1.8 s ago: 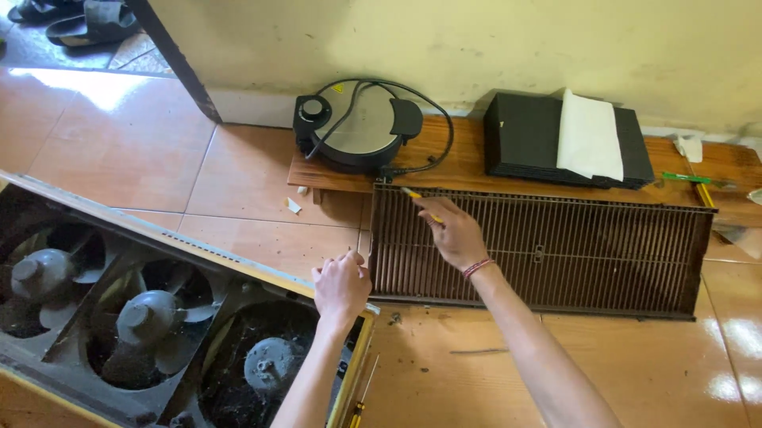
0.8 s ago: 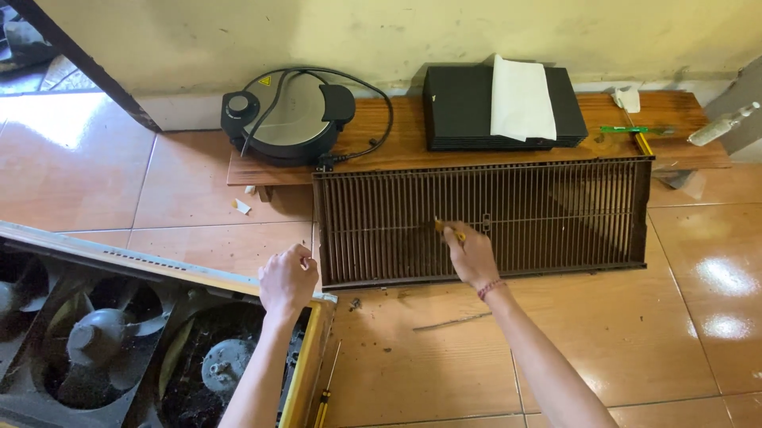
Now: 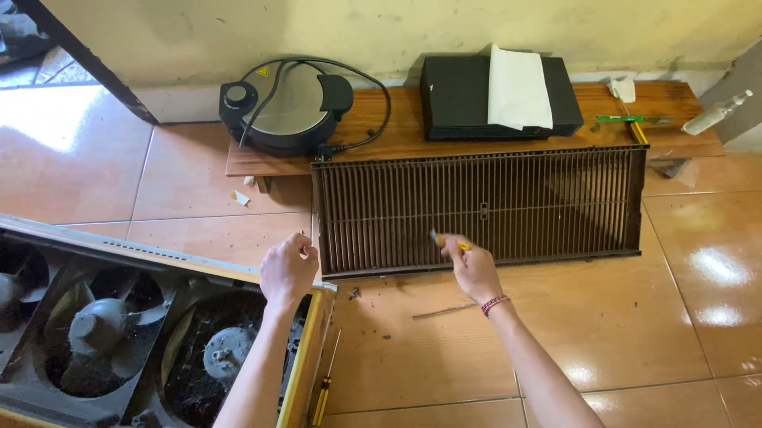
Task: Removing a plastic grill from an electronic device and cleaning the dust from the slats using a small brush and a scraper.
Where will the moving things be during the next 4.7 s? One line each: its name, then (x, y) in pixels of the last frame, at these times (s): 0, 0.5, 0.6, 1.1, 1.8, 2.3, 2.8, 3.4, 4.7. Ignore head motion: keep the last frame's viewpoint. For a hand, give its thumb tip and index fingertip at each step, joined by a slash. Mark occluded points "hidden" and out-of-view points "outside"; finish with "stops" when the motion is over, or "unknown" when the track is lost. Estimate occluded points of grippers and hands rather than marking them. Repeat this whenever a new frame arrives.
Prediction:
small yellow-handled brush: (449, 241) (437, 267) (439, 255) (443, 254) (418, 231) (414, 237) (408, 259) (410, 244) (393, 243)
right hand: (445, 240)/(436, 244) (443, 253)/(429, 265) (438, 252)/(427, 256) (444, 244)/(434, 262) (417, 239)/(410, 224) (408, 240)/(401, 235) (404, 256)/(405, 269) (406, 237)/(400, 252) (389, 235)/(389, 249)

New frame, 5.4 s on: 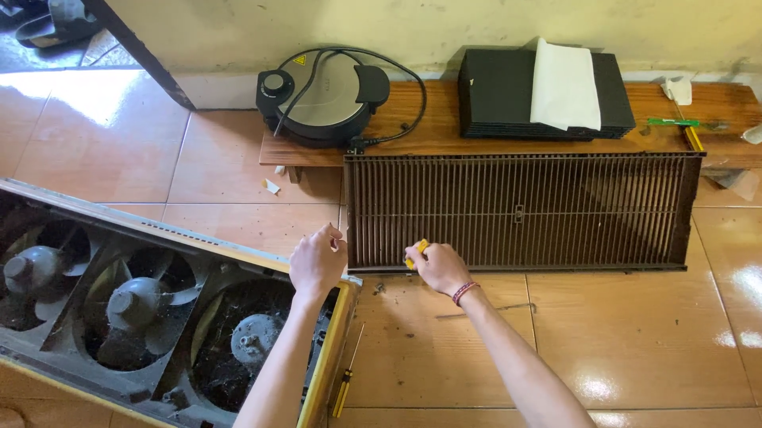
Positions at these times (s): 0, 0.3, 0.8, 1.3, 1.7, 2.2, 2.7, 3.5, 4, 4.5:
small yellow-handled brush: (416, 253) (397, 239) (394, 248) (389, 248) (382, 245) (376, 244) (366, 247) (432, 227) (502, 230) (533, 228)
right hand: (410, 251)/(414, 270) (393, 242)/(388, 242) (386, 247)/(380, 252) (384, 253)/(382, 250) (373, 248)/(375, 246) (366, 243)/(372, 264) (355, 243)/(362, 262) (425, 228)/(419, 222) (497, 230)/(496, 226) (522, 232)/(522, 228)

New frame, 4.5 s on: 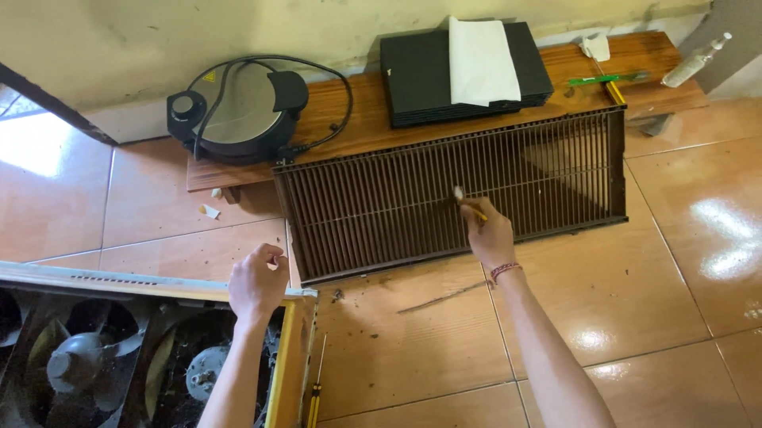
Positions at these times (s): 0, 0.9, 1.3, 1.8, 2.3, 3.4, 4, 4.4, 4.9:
small yellow-handled brush: (470, 204) (478, 211) (472, 228) (437, 251) (434, 242) (413, 246) (393, 246) (377, 250) (377, 249)
brown slatted plastic grill: (460, 197) (460, 197) (460, 197) (460, 197) (456, 200) (454, 200) (399, 224) (386, 223) (389, 222)
left hand: (278, 261)/(281, 257) (279, 263)/(282, 259) (279, 264)/(282, 260) (343, 270)/(346, 254) (377, 279)/(387, 218) (278, 223)/(271, 202) (199, 230)/(192, 202) (196, 224)/(198, 199) (204, 213)/(205, 191)
right hand: (460, 210)/(460, 206) (474, 214)/(466, 212) (469, 219)/(461, 237) (436, 248)/(429, 260) (425, 241)/(426, 255) (407, 248)/(400, 245) (384, 253)/(376, 247) (370, 256)/(362, 248) (371, 257)/(364, 250)

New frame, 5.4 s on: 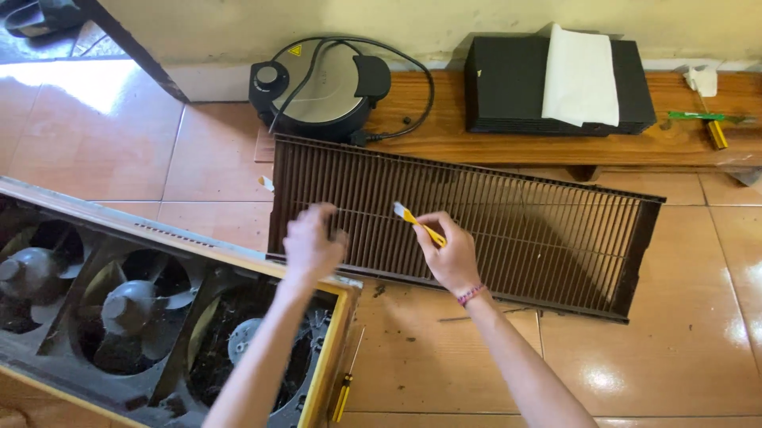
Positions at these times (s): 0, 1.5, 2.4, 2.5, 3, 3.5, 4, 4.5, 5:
small yellow-handled brush: (420, 225) (418, 219) (433, 239) (426, 264) (437, 259) (442, 273) (444, 268) (431, 262) (415, 264)
left hand: (340, 237)/(334, 213) (367, 275)/(365, 258) (365, 285)/(361, 271) (363, 280)/(361, 269) (359, 274)/(362, 266) (359, 265)/(364, 260) stops
right hand: (416, 229)/(416, 224) (416, 220)/(407, 221) (433, 246)/(432, 241) (429, 268)/(425, 267) (442, 260)/(435, 259) (435, 268)/(433, 275) (442, 251)/(443, 273) (430, 254)/(425, 262) (414, 264)/(412, 266)

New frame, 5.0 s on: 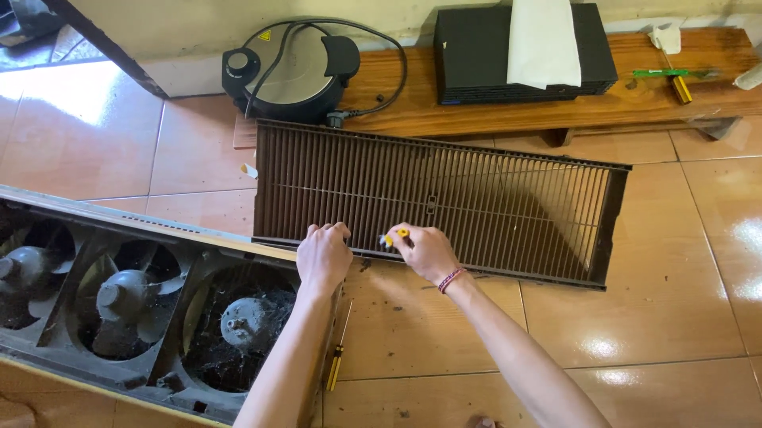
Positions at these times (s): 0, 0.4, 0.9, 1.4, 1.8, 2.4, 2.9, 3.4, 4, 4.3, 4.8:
small yellow-handled brush: (394, 237) (388, 228) (365, 238) (402, 242) (435, 238) (454, 245) (458, 240) (469, 247) (470, 244) (475, 237) (496, 227)
left hand: (339, 247)/(346, 238) (340, 247)/(346, 239) (341, 249)/(345, 238) (344, 253)/(348, 239) (366, 266)/(379, 258) (384, 259)/(386, 256) (385, 269)/(384, 257) stops
right hand: (392, 237)/(392, 239) (385, 229)/(385, 227) (366, 238)/(364, 241) (399, 232)/(406, 247) (431, 228)/(438, 252) (446, 237)/(456, 254) (451, 235)/(452, 250) (462, 239)/(463, 257) (463, 235)/(474, 258) (473, 229)/(468, 246) (493, 218)/(487, 236)

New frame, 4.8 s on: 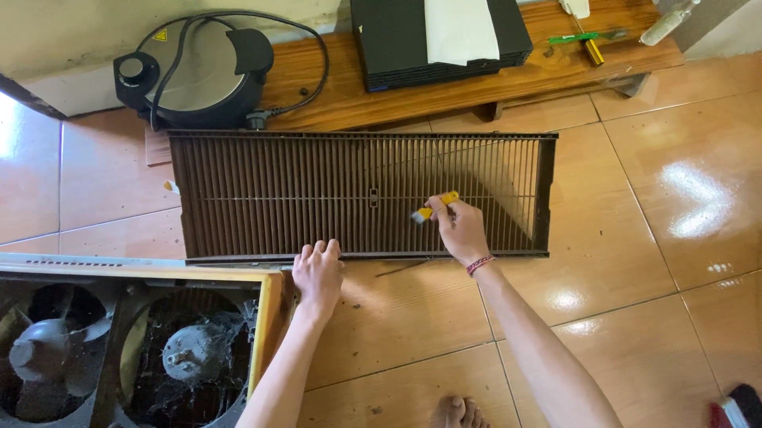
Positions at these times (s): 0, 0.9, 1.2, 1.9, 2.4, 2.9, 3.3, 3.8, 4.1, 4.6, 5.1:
small yellow-handled brush: (435, 207) (457, 223) (459, 234) (463, 229) (470, 223) (474, 227) (481, 229) (493, 234) (496, 226) (514, 236) (526, 239)
left hand: (339, 266)/(333, 256) (349, 265)/(350, 252) (395, 270)/(390, 257) (394, 270)/(386, 263) stops
right hand: (430, 198)/(428, 217) (454, 220)/(449, 225) (453, 230)/(449, 238) (449, 219)/(459, 241) (461, 212)/(470, 236) (467, 219)/(478, 242) (475, 224)/(480, 244) (482, 223)/(492, 245) (490, 220)/(498, 242) (510, 230)/(513, 255) (518, 227)/(524, 252)

